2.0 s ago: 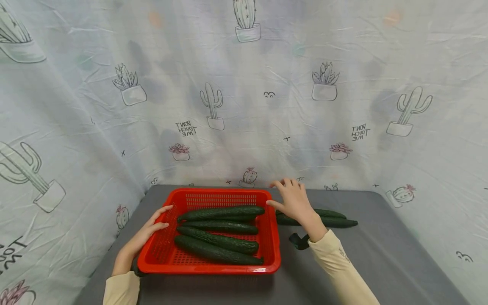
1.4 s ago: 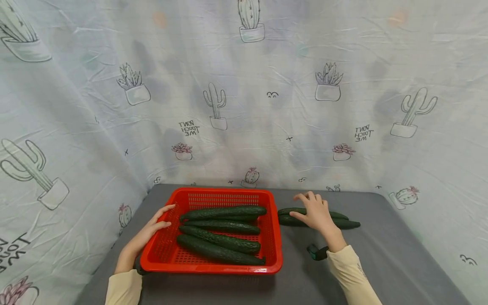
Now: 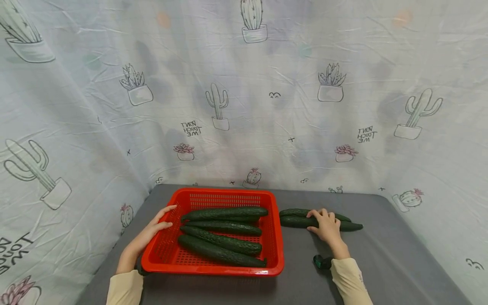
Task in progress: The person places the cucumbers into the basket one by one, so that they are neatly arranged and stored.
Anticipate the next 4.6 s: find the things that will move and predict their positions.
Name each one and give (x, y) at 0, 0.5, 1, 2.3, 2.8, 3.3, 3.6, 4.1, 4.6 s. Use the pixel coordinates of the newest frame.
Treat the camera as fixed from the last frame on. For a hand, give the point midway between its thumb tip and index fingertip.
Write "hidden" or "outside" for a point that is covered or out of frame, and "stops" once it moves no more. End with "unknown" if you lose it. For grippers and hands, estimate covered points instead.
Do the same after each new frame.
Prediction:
long dark green cucumber: (321, 224) (321, 225) (323, 228) (322, 199) (313, 191) (297, 189) (286, 191) (268, 196) (251, 202)
right hand: (307, 224) (307, 227) (305, 225) (303, 196) (292, 190) (274, 189) (263, 192) (245, 197) (229, 202)

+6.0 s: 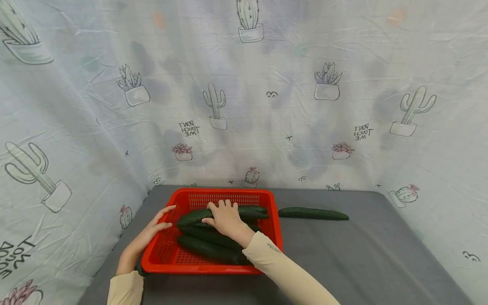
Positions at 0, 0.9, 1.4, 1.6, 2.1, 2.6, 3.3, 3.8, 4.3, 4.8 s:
long dark green cucumber: (222, 215) (224, 221) (224, 226) stops
right hand: (201, 217) (202, 223) (206, 227) (207, 224) (218, 218) (232, 213) (254, 204) (273, 206) (288, 212) (296, 213)

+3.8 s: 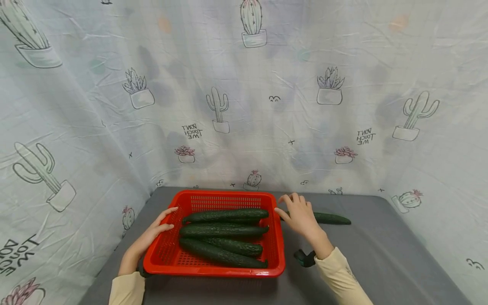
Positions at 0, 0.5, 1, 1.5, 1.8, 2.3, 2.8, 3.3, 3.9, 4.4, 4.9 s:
long dark green cucumber: (316, 218) (316, 218) (316, 217) (316, 216) (316, 215) (315, 214) (317, 216) (318, 217) (319, 210) (317, 204) (308, 204)
right hand: (275, 209) (290, 215) (298, 216) (298, 218) (296, 215) (294, 214) (295, 214) (294, 212) (294, 202) (291, 196) (280, 198)

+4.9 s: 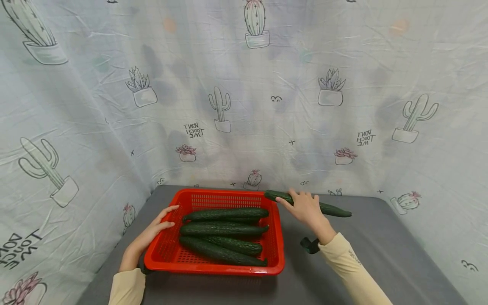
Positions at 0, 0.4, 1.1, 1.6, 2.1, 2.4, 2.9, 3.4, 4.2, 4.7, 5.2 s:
long dark green cucumber: (308, 203) (295, 204) (270, 206) (246, 213) (230, 215) (227, 214) (226, 219) (226, 224) stops
right hand: (280, 197) (267, 199) (240, 206) (217, 213) (203, 215) (200, 213) (198, 220) (199, 224) (204, 234) (206, 233) (216, 225)

